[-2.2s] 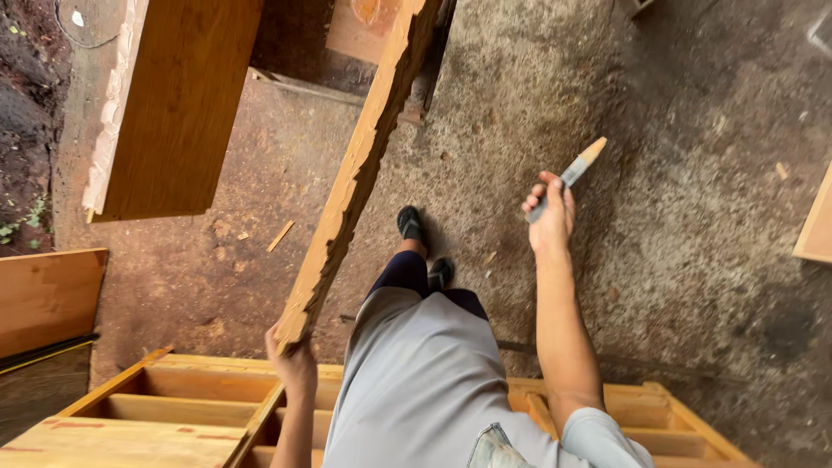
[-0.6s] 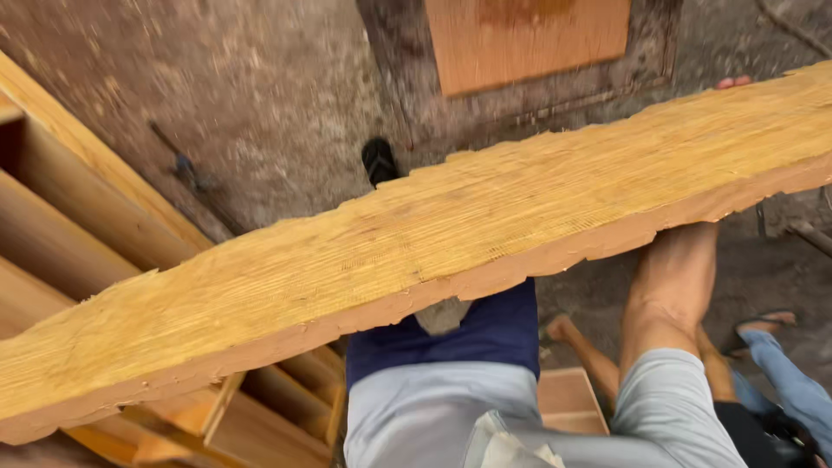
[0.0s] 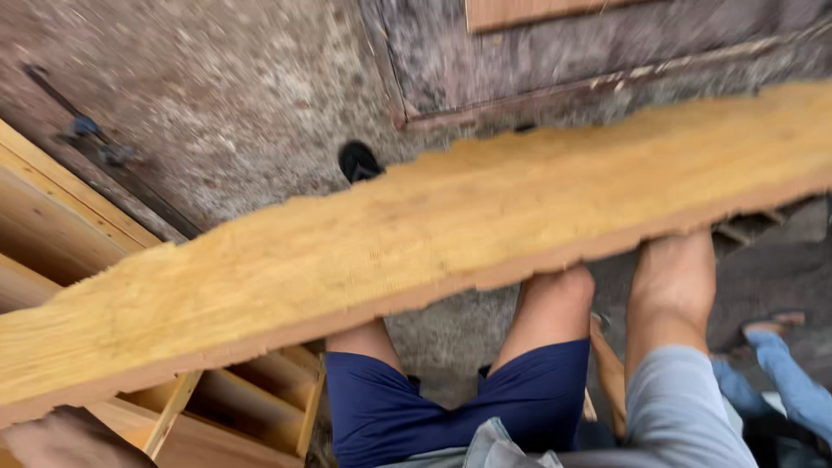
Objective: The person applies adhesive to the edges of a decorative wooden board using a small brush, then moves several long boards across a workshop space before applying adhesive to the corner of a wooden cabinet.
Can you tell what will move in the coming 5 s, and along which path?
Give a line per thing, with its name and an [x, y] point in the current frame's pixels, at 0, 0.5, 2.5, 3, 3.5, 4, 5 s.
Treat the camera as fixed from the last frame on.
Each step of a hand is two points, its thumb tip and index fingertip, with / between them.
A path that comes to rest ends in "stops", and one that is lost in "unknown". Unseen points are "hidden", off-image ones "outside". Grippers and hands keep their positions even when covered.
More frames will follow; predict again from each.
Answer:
long narrow wooden board with putty-coated edge: [435, 227] [387, 232] [385, 89] [371, 78] stops
putty knife with dark handle: hidden hidden [650, 289] [703, 308] outside outside outside
right hand: [732, 29]/[696, 19] [664, 67]/[637, 56] [646, 272]/[632, 267] [683, 305]/[671, 293] [813, 143]/[812, 119] outside outside

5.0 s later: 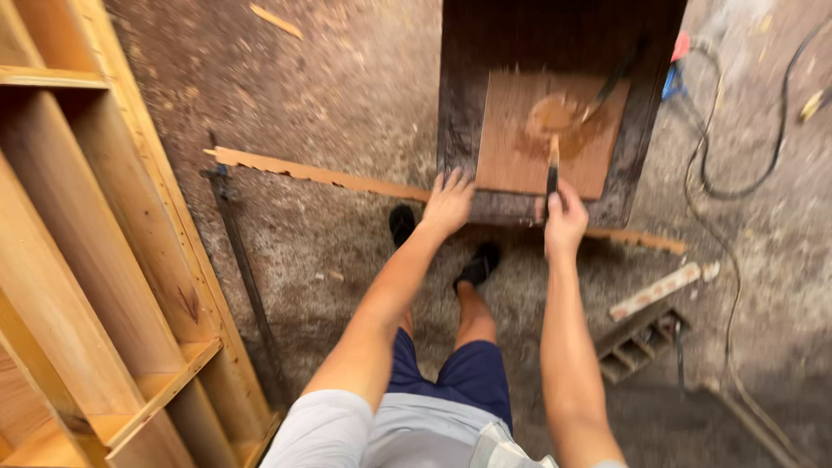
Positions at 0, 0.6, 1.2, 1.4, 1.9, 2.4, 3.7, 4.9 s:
putty knife with dark handle: [553, 175] [659, 310] [493, 314] [426, 316] [351, 235] [296, 148] [211, 146] outside
left hand: [464, 203]/[470, 186] [231, 416]/[228, 401] unknown
right hand: [553, 195]/[552, 182] [657, 316]/[661, 297] [490, 321]/[494, 301] [432, 329]/[438, 309] [352, 248]/[350, 229] [293, 161]/[300, 142] [200, 145]/[214, 145] outside

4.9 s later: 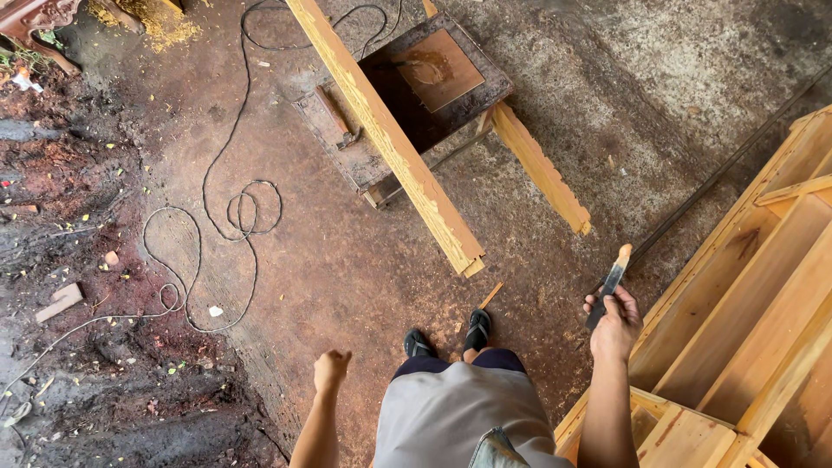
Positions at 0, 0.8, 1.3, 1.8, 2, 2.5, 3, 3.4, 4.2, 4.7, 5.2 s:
putty knife with dark handle: [610, 285] [586, 255] [599, 251] [565, 287] [555, 298] [497, 297] [463, 299] [462, 297] [470, 299] stops
left hand: [353, 349]/[346, 357] [353, 341]/[351, 336] [356, 349]/[354, 347] [323, 325]/[321, 333] [319, 311]/[317, 316] [343, 318]/[340, 314] [428, 297]/[422, 299] [470, 290]/[463, 286] [469, 281]/[464, 284] [471, 279]/[465, 280] [463, 289]/[461, 284]
right hand: [609, 296]/[614, 289] [588, 264]/[590, 257] [599, 260]/[602, 251] [566, 295]/[570, 287] [553, 310]/[560, 300] [498, 305]/[499, 300] [464, 310]/[466, 301] [461, 306]/[464, 296] [477, 308]/[473, 300] [482, 305]/[476, 296] [484, 306]/[476, 294]

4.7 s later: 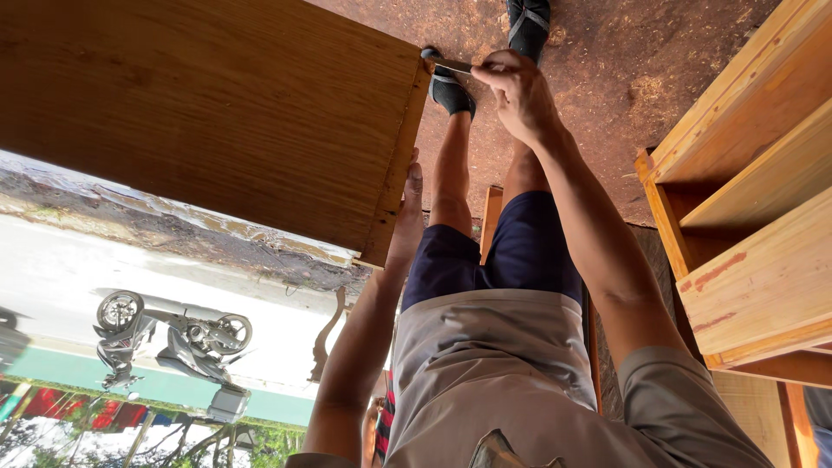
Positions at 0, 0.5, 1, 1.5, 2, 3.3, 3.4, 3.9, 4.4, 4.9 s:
putty knife with dark handle: [468, 68] [461, 78] [463, 107] [471, 87] [458, 67] [451, 114] [464, 111] [446, 125] [460, 111] [440, 135]
left hand: [416, 165]/[415, 153] [421, 169]/[414, 156] [418, 171]/[413, 155] [403, 174]/[406, 155] [416, 165]/[410, 161] [411, 173]/[413, 156] [412, 174]/[416, 154] [429, 177]/[419, 182] [413, 184]/[410, 184] [412, 185]/[411, 187]
right hand: [495, 79]/[475, 74] [497, 83]/[470, 77] [476, 119]/[464, 109] [496, 93]/[484, 89] [478, 72]/[468, 72] [487, 118]/[468, 116] [490, 110]/[474, 111] [464, 143]/[452, 138] [477, 110]/[469, 106] [453, 145]/[449, 141]

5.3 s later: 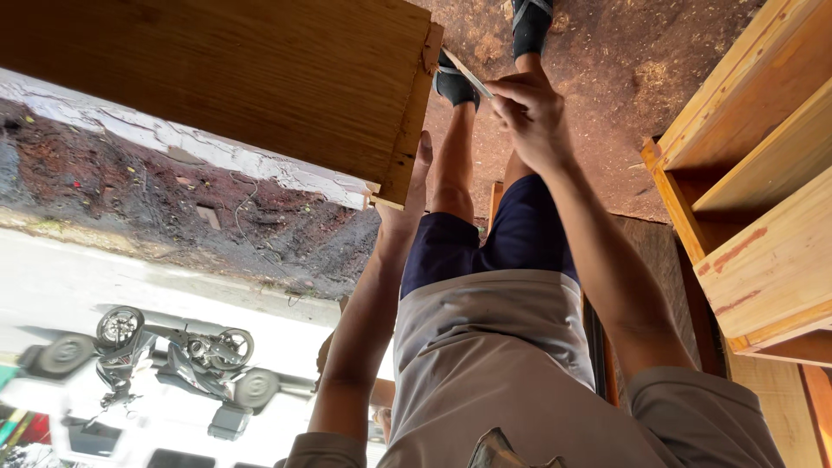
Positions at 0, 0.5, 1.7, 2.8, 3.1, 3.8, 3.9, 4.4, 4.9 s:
putty knife with dark handle: [481, 88] [473, 89] [483, 78] [465, 108] [469, 125] [455, 130] [470, 141] [468, 89] [458, 139]
left hand: [426, 137]/[421, 142] [427, 140]/[424, 142] [430, 143]/[425, 152] [410, 166]/[411, 162] [389, 169]/[385, 167] [343, 192]/[311, 181] [342, 189]/[310, 179] [383, 168]/[365, 158] [381, 171]/[341, 158]
right hand: [498, 95]/[489, 89] [499, 103]/[488, 101] [517, 81]/[506, 84] [476, 113]/[472, 114] [486, 135]/[479, 133] [466, 151]/[459, 141] [492, 151]/[481, 147] [489, 89]/[477, 87] [498, 150]/[478, 142]

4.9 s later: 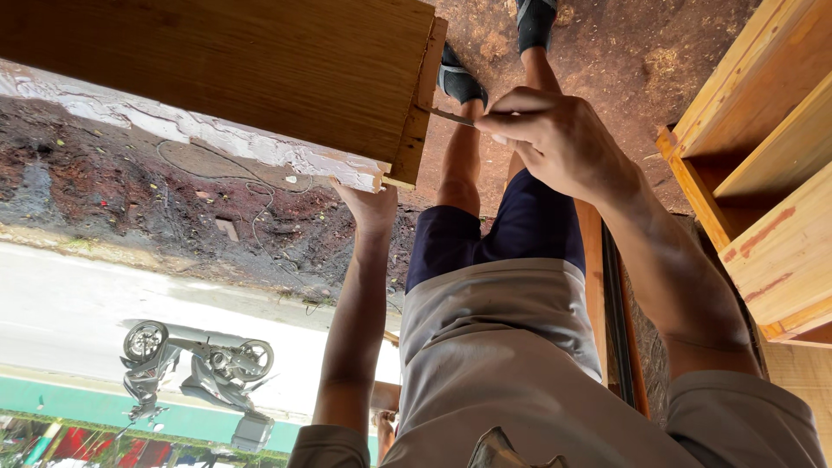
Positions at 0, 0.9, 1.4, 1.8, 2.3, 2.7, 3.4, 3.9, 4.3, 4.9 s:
putty knife with dark handle: [465, 121] [478, 107] [453, 138] [436, 107] [485, 96] [469, 132] [489, 103] [465, 135] [460, 135] [506, 157]
left hand: [392, 164]/[352, 152] [395, 145]/[373, 136] [391, 151]/[366, 141] [390, 146]/[361, 134] [392, 149]/[369, 143] [397, 151]/[380, 143] [397, 153]/[388, 150] [400, 150]/[387, 144] [395, 145]/[383, 143] [402, 132]/[385, 124]
right hand: [506, 130]/[486, 122] [490, 105]/[484, 101] [463, 160]/[456, 151] [452, 118]/[442, 114] [505, 100]/[493, 92] [501, 139]/[489, 131] [508, 105]/[501, 99] [493, 150]/[474, 136] [479, 160]/[469, 154] [532, 177]/[525, 165]

